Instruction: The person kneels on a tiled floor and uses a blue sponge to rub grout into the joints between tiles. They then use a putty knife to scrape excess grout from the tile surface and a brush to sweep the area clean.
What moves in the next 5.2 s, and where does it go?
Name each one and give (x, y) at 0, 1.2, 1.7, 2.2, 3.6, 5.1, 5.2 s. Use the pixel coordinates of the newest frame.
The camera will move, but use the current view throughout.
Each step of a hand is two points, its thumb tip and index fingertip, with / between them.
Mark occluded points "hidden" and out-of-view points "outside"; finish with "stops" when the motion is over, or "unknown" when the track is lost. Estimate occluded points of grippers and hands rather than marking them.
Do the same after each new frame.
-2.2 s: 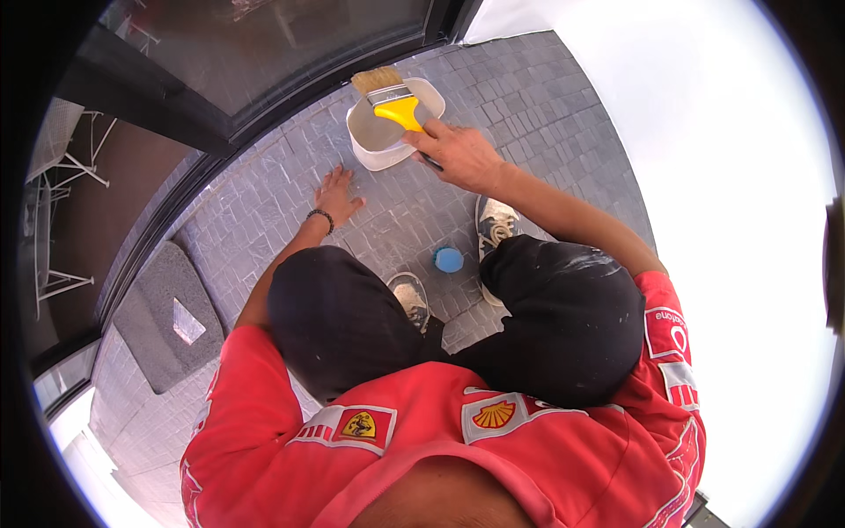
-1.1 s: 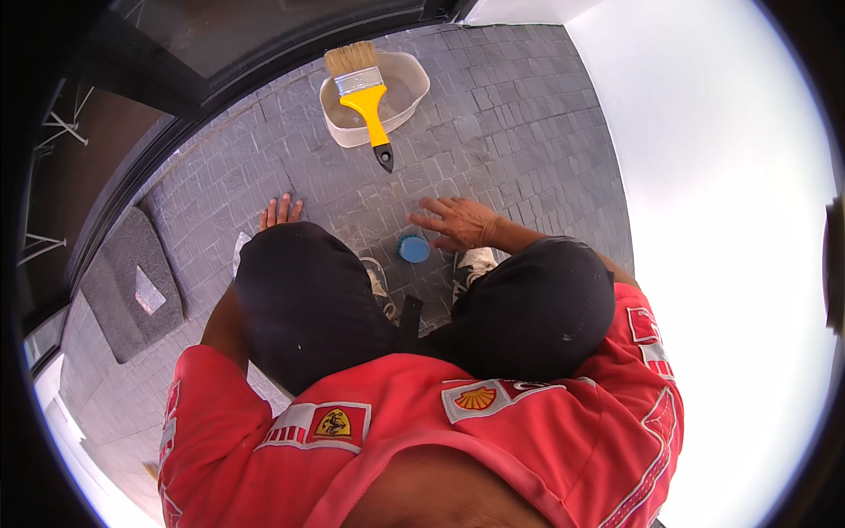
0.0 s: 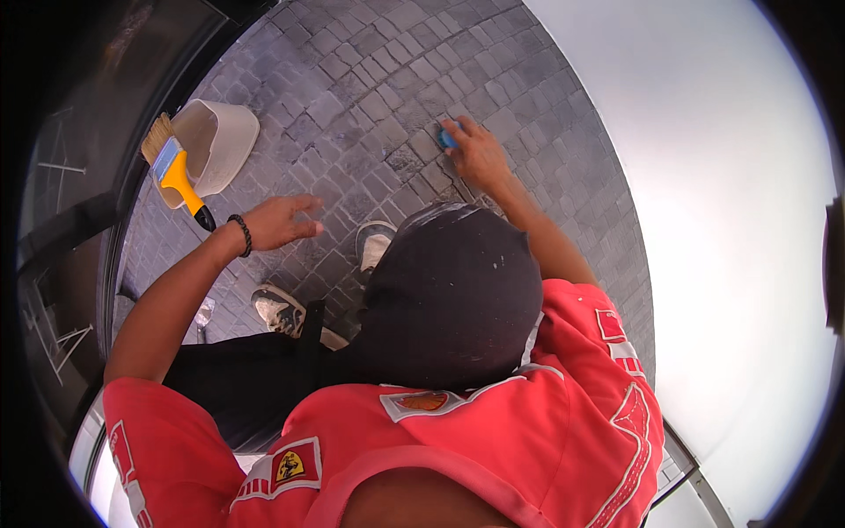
round blue scrubber: (450, 137) (460, 111) (469, 101) (417, 148) (438, 132) (406, 101) (430, 98)
left hand: (317, 231)/(316, 202) (329, 159)/(295, 113) unknown
right hand: (445, 151)/(444, 120) (468, 117)/(473, 89) (458, 121)/(464, 92) (434, 157)/(423, 128) (452, 142)/(435, 117) (429, 110)/(446, 83) (437, 110)/(454, 84)

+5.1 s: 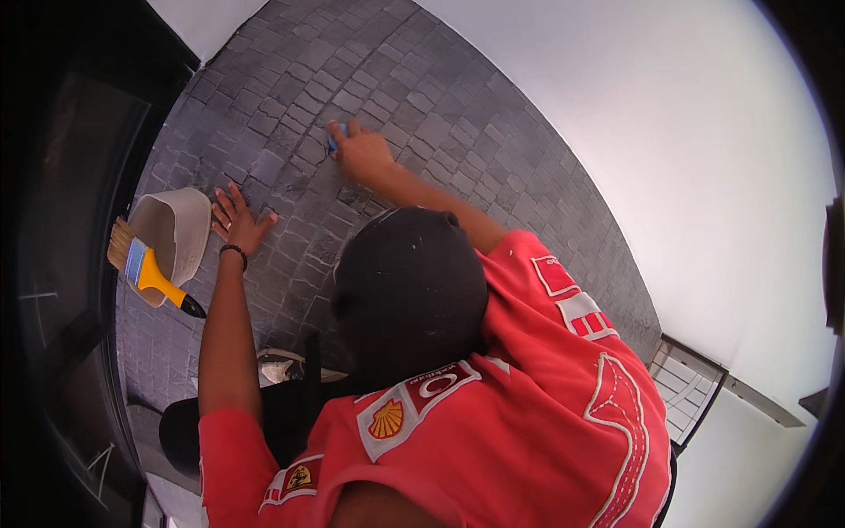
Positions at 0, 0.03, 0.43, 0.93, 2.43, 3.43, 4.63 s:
round blue scrubber: (337, 137) (358, 128) (471, 193) (527, 248) (484, 239) (399, 136) (402, 112)
left hand: (277, 219)/(231, 183) (275, 223)/(231, 185) (268, 229)/(226, 190) (257, 225)/(220, 188) (260, 230)/(230, 197) (267, 212)/(245, 195) (266, 209)/(246, 193)
right hand: (360, 138)/(368, 108) (368, 136)/(376, 107) (458, 200)/(473, 176) (508, 242)/(525, 230) (485, 245)/(490, 220) (404, 152)/(397, 123) (397, 141)/(398, 111)

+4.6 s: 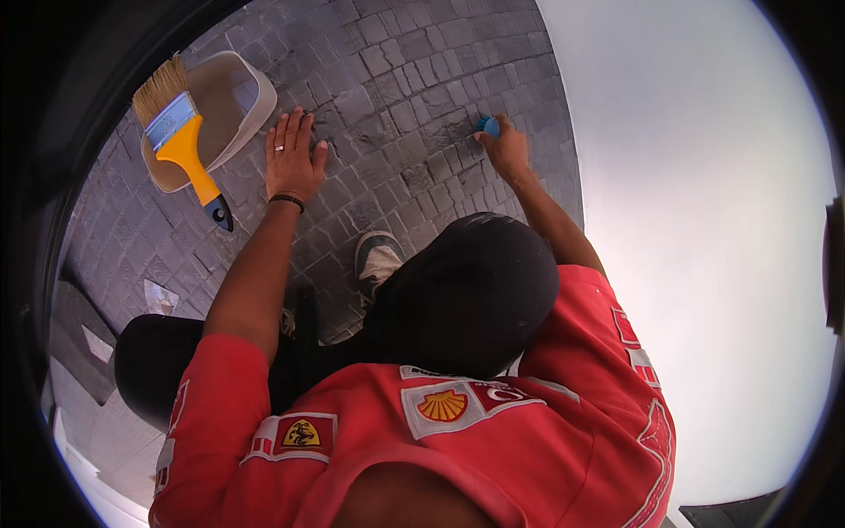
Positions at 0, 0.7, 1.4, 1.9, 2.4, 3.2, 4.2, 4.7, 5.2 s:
round blue scrubber: (488, 128) (497, 154) (493, 80) (488, 63) (404, 56) (408, 88) (416, 64) (409, 76) (398, 86)
right hand: (470, 149)/(484, 124) (498, 154)/(513, 131) (489, 85)/(505, 64) (474, 77)/(486, 53) (419, 59)/(414, 30) (416, 94)/(411, 64) (416, 68)/(428, 42) (411, 86)/(419, 48) (408, 86)/(408, 50)

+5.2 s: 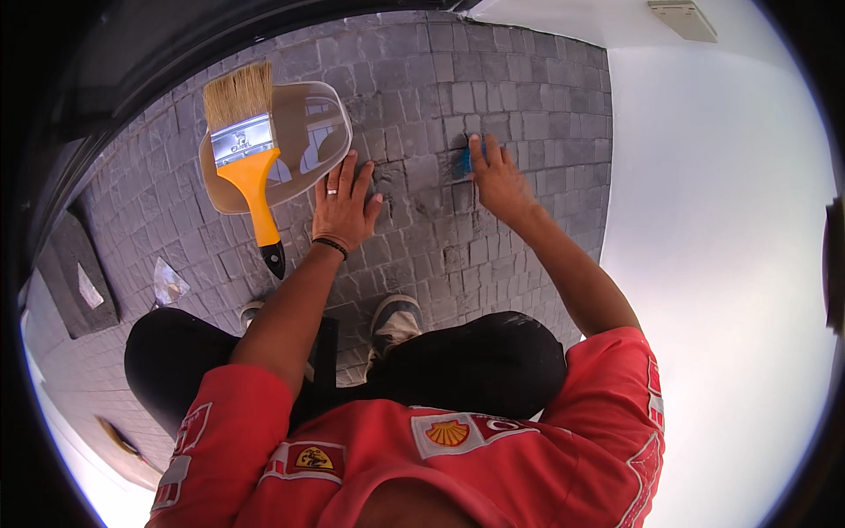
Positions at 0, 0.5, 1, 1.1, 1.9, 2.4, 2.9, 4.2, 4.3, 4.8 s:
round blue scrubber: (466, 161) (498, 129) (500, 124) (478, 143) (513, 156) (508, 122) (468, 76) (591, 105) (584, 104) (570, 107)
right hand: (475, 164)/(487, 129) (485, 151)/(496, 120) (483, 146)/(499, 119) (490, 140)/(505, 113) (509, 160)/(528, 134) (510, 134)/(526, 111) (512, 79)/(526, 61) (533, 99)/(548, 89) (546, 96)/(562, 87) (575, 102)/(591, 93)

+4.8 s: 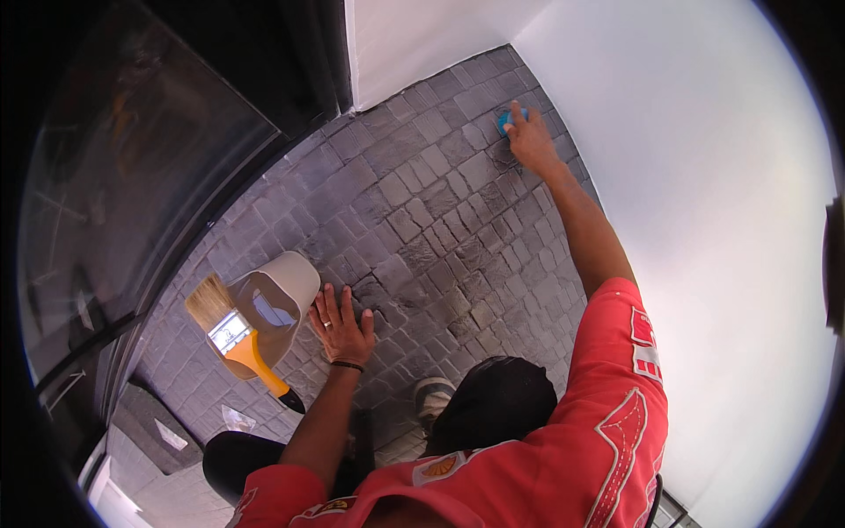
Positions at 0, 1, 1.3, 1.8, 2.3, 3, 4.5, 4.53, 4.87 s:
round blue scrubber: (510, 123) (521, 124) (519, 112) (509, 129) (498, 110) (495, 126) (439, 123) (448, 107) (422, 166)
right hand: (511, 116)/(522, 96) (515, 120)/(529, 112) (506, 106)/(526, 102) (507, 129)/(522, 121) (497, 114)/(513, 110) (501, 116)/(516, 115) (426, 114)/(437, 106) (428, 111)/(439, 105) (412, 147)/(418, 131)

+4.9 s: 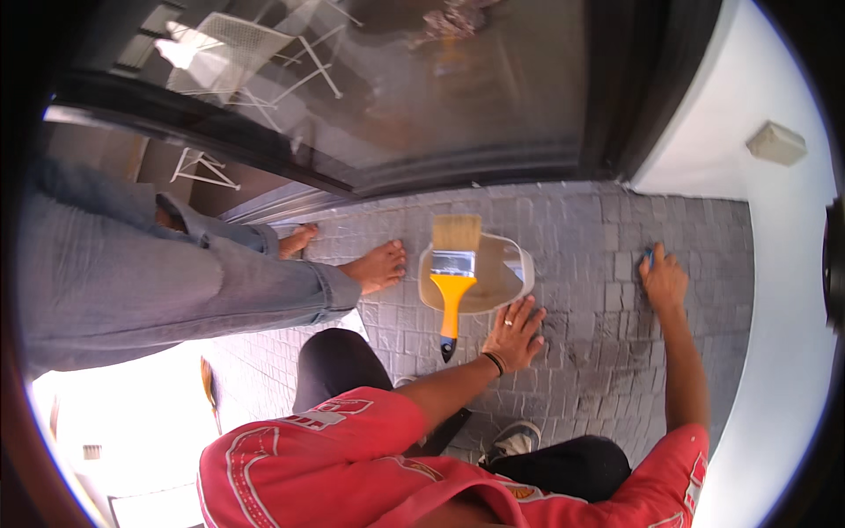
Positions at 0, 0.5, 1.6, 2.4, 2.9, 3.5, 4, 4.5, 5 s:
round blue scrubber: (651, 261) (684, 254) (655, 315) (632, 348) (614, 375) (614, 384) stops
black-handled metal putty knife: (351, 323) (351, 323) (351, 323) hidden hidden (219, 444) (590, 520) (728, 327) (669, 339)
left hand: (539, 339)/(540, 309) (535, 336)/(537, 306) (537, 335)/(540, 306) (414, 397)/(429, 376) (350, 324)/(347, 323) (254, 395)/(236, 389) (489, 444)/(473, 434) (457, 433)/(489, 385) (388, 421)/(409, 387)
right hand: (648, 243)/(658, 234) (673, 260)/(685, 257) (685, 313)/(696, 313) (641, 339)/(657, 327) (607, 366)/(637, 343) (525, 308)/(521, 253) (497, 511)/(494, 408) (713, 334)/(717, 320) (655, 346)/(653, 341)

